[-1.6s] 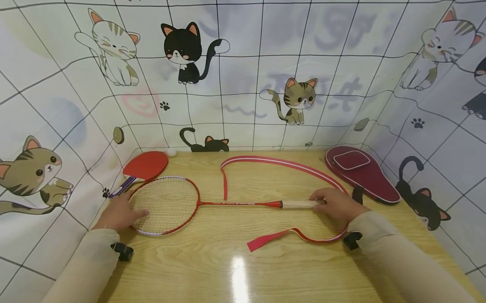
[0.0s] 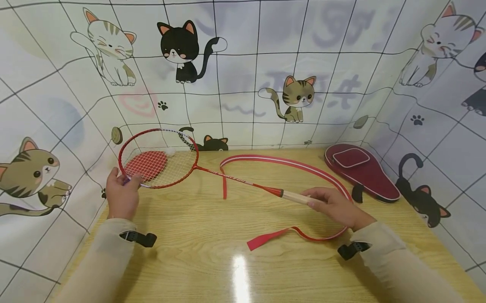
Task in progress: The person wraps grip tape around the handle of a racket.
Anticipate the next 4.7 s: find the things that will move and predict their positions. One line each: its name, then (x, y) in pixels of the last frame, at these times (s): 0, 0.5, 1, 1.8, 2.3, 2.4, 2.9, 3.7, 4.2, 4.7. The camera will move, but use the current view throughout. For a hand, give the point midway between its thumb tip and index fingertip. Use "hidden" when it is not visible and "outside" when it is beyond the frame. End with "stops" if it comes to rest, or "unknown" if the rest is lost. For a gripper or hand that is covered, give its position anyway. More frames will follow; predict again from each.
red and white badminton racket: (216, 173) (212, 168) (208, 169) (203, 164) (196, 168) (196, 167) (196, 165) (195, 170) stops
left hand: (128, 169) (141, 168) (139, 162) (167, 161) (205, 167) (213, 171) (234, 186) (233, 191) stops
right hand: (308, 199) (300, 204) (291, 211) (277, 213) (270, 218) (269, 218) (265, 219) (276, 220) (274, 225) (272, 205)

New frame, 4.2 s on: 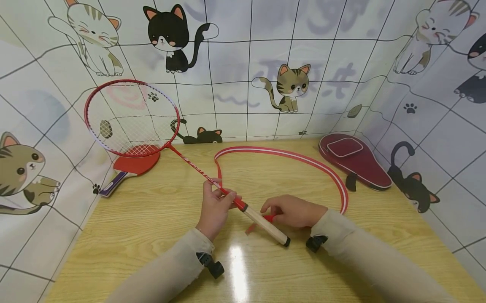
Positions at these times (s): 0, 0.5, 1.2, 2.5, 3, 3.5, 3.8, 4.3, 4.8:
red and white badminton racket: (190, 163) (191, 162) (192, 159) (197, 160) stops
right hand: (270, 217) (267, 197) (255, 191) (246, 204) (246, 205) (244, 206) (247, 204) (250, 199) (247, 196)

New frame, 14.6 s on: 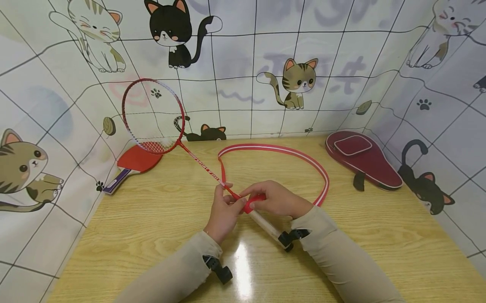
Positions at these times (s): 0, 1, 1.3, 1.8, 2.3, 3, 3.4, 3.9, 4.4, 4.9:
red grip tape with white stripe: (295, 151) (294, 151) (293, 151) (291, 151) (290, 150) (288, 150) (286, 149) (283, 149) stops

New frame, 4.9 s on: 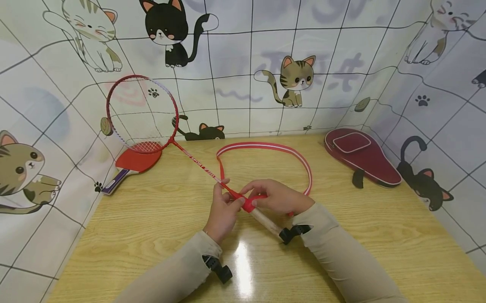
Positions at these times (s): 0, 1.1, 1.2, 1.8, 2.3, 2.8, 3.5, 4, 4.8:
red grip tape with white stripe: (279, 146) (276, 146) (275, 145) (271, 145) (270, 145) (270, 145) (266, 145) stops

